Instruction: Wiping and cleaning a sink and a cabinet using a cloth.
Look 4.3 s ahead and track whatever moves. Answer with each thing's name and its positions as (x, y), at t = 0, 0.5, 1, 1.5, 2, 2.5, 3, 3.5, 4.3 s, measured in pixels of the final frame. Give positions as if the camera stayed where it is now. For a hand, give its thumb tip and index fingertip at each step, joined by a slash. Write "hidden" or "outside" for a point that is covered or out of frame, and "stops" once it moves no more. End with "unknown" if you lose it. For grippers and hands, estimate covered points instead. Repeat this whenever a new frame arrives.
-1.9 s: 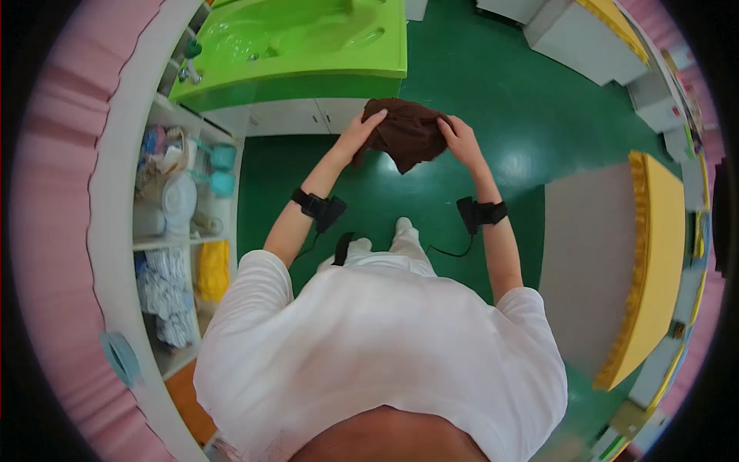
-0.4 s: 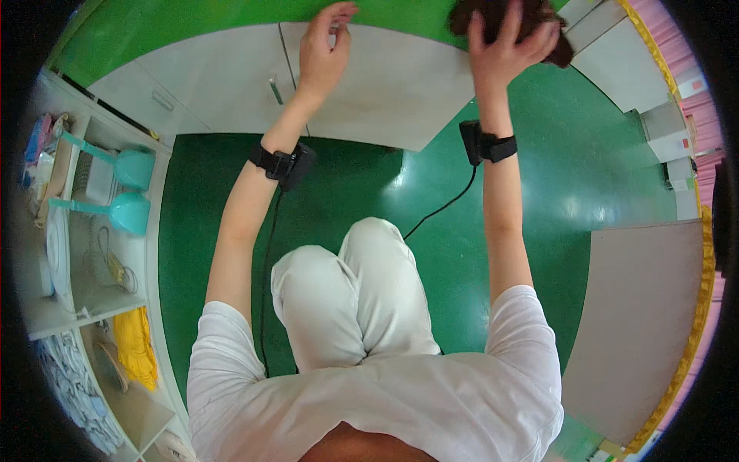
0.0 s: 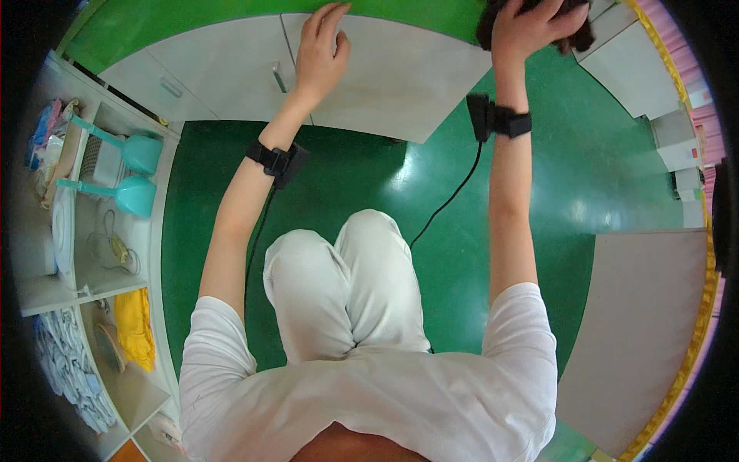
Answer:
brown cloth: (533, 21) (442, 81) (418, 121) (440, 108) (463, 0) (382, 123) (426, 21) (354, 68) (363, 102)
left hand: (344, 33)/(350, 6) (340, 53)/(345, 21) (326, 69)/(334, 32) (307, 66)/(311, 31) (320, 41)/(322, 3) (296, 77)/(295, 44) (305, 54)/(307, 20) (274, 41)/(274, 7) (263, 53)/(267, 17)
right hand: outside (433, 96)/(411, 87) (410, 139)/(393, 133) (433, 122)/(413, 114) outside (380, 146)/(366, 141) (408, 26)/(391, 5) (346, 87)/(323, 82) (358, 116)/(341, 110)

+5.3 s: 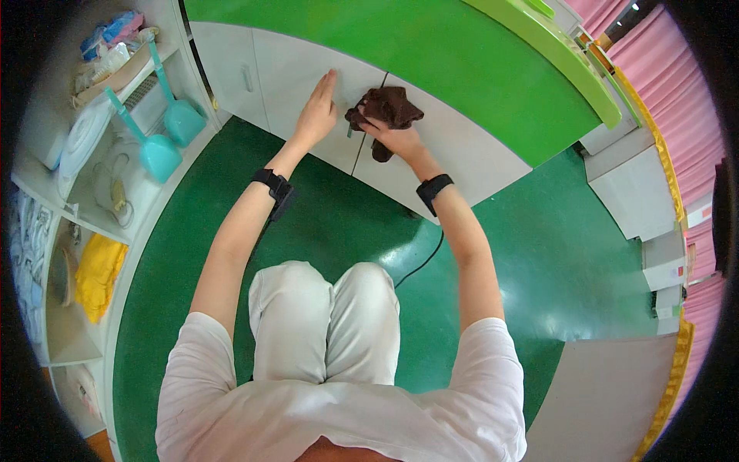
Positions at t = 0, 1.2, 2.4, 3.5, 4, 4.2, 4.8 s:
brown cloth: (386, 113) (388, 143) (406, 165) (355, 202) (364, 169) (370, 173) (422, 114)
left hand: (328, 102)/(331, 71) (322, 118)/(324, 89) (335, 119)/(347, 100) (303, 114)/(308, 93) (288, 101)/(297, 82) (294, 100)/(302, 81) (298, 92)/(303, 70)
right hand: (371, 126)/(360, 113) (368, 155)/(357, 141) (401, 179)/(399, 155) (375, 205)/(383, 210) (362, 160)/(385, 162) (354, 163)/(380, 170) (405, 124)/(422, 106)

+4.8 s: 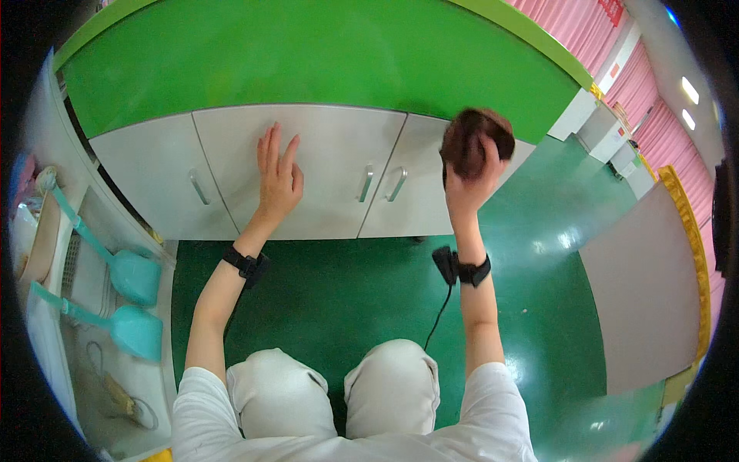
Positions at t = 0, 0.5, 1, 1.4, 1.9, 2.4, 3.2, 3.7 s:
brown cloth: (476, 141) (404, 131) (439, 121) (452, 121) (378, 188) (386, 228) (532, 251) hidden
left hand: (291, 165)/(297, 136) (285, 170)/(288, 142) (309, 160)/(308, 131) (314, 164)/(318, 137) (304, 166)/(310, 141) (292, 156)/(302, 129) (340, 160)/(345, 136) (289, 148)/(291, 115)
right hand: (453, 155)/(480, 134) (388, 145)/(387, 120) (415, 96)/(413, 68) (449, 80)/(470, 53) (359, 203)/(360, 201) (379, 242)/(371, 236) (549, 246)/(551, 230) (453, 74)/(441, 50)

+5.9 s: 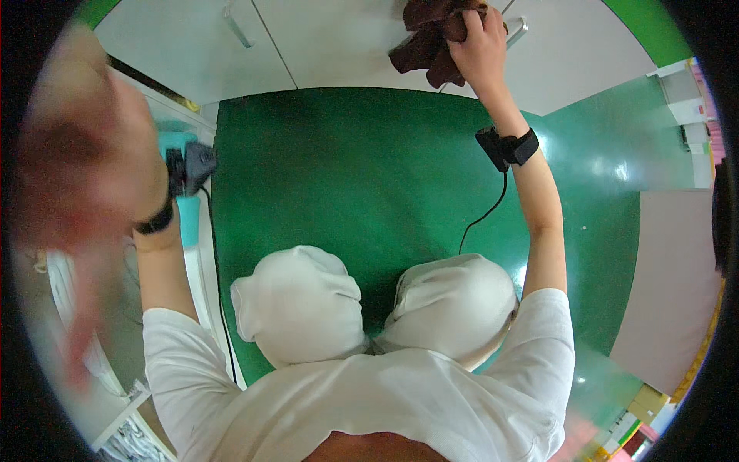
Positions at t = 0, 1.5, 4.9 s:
brown cloth: (439, 40) (399, 119) hidden
right hand: (452, 29)/(457, 3) (396, 114)/(390, 91) unknown

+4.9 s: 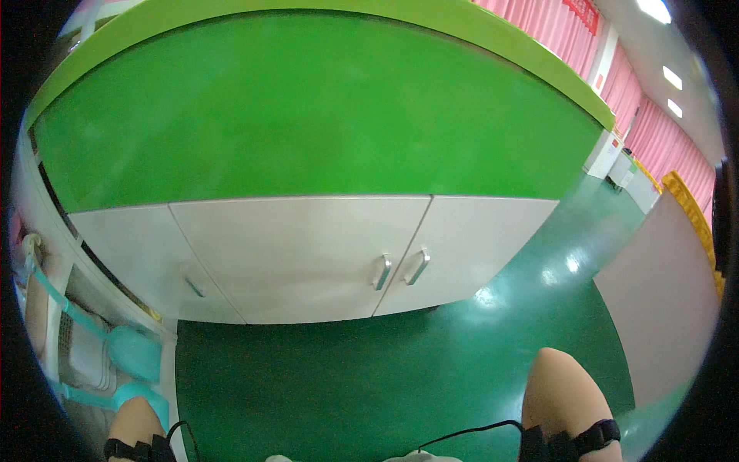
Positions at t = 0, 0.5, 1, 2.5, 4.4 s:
brown cloth: hidden hidden (144, 439) (260, 204) (334, 319)
left hand: (171, 314)/(186, 202) (150, 354)/(159, 250) (159, 382)/(165, 319) (188, 286)/(196, 265) (186, 300)/(190, 284)

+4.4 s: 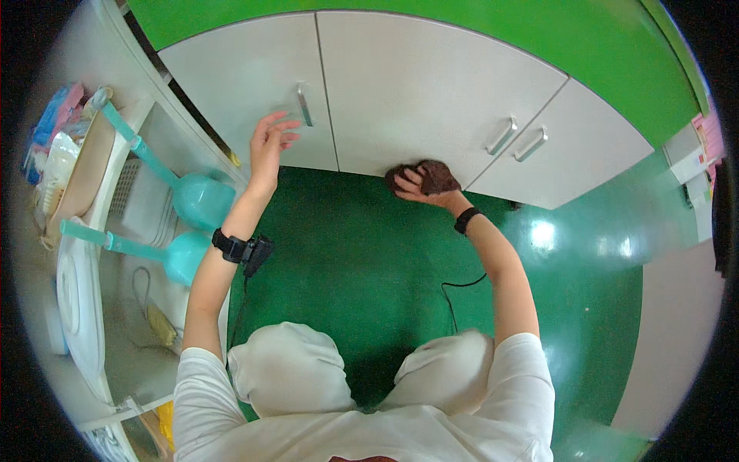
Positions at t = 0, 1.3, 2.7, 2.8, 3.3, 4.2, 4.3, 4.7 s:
brown cloth: (424, 178) (323, 165) outside outside outside (266, 155) (257, 152) outside
left hand: (281, 126)/(288, 111) (224, 155)/(229, 144) (223, 152)/(228, 141) (226, 149)/(230, 138) (210, 157)/(216, 148) (200, 188)/(204, 177) (198, 191)/(202, 180) (212, 176)/(218, 165)
right hand: (426, 177)/(413, 173) (312, 177)/(296, 173) outside outside outside (254, 169)/(243, 163) (247, 167)/(235, 161) unknown

